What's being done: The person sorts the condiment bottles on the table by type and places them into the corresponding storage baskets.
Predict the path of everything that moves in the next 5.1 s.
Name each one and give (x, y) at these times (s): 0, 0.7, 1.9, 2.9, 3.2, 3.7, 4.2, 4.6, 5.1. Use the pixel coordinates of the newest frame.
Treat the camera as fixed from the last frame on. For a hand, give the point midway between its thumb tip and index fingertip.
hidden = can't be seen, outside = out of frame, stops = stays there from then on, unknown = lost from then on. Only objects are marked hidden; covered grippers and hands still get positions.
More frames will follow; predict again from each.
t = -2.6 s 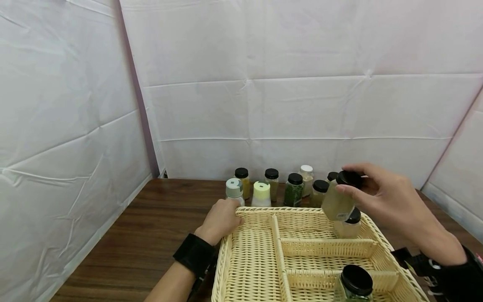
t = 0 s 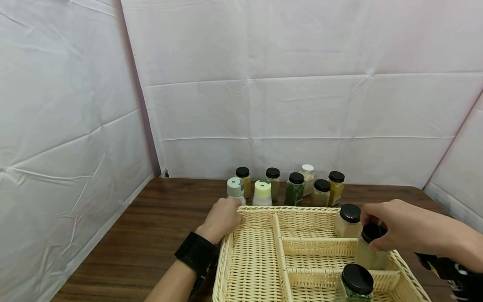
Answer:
right hand: (362, 234) (361, 237) (359, 235) (356, 184) (353, 177) (341, 169) (336, 166) stops

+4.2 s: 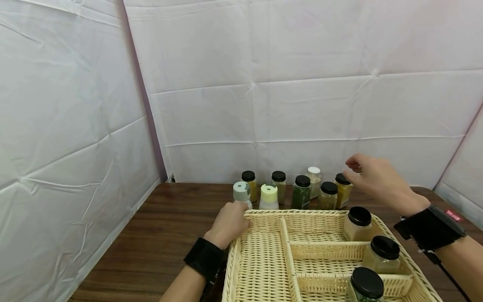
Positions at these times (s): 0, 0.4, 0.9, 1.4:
right hand: (343, 168) (342, 168) (342, 171) (338, 179)

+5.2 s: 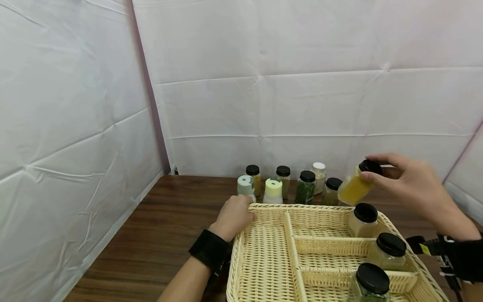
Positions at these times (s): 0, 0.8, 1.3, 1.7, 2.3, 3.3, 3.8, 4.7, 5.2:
black-lidded jar of yellow powder: (358, 184) (345, 203) (346, 215) (348, 218) (346, 220) (345, 221) stops
right hand: (362, 167) (341, 187) (341, 198) (341, 202) (340, 208) (340, 212) (338, 213) (336, 204) (339, 194)

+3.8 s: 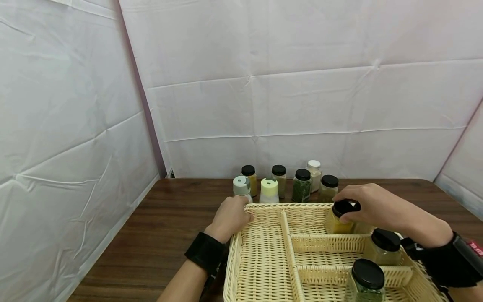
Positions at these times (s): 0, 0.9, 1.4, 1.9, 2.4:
right hand: (334, 210) (331, 201) (333, 191) (330, 179) (326, 171)

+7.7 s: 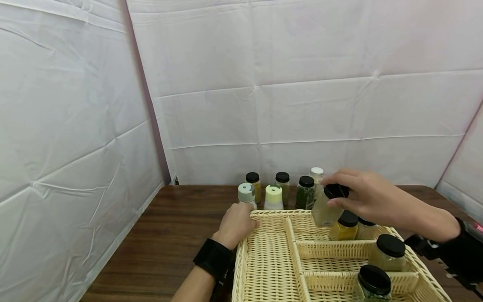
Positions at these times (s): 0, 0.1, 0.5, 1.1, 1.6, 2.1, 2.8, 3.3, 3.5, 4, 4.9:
black-lidded jar of tan powder: hidden (331, 209) (340, 218) (354, 232) (360, 242) (364, 245) (361, 250) stops

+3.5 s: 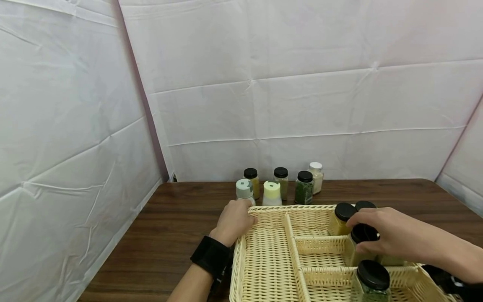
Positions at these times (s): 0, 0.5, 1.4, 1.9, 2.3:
right hand: (346, 238) (344, 233) (338, 204) (331, 186) (325, 181)

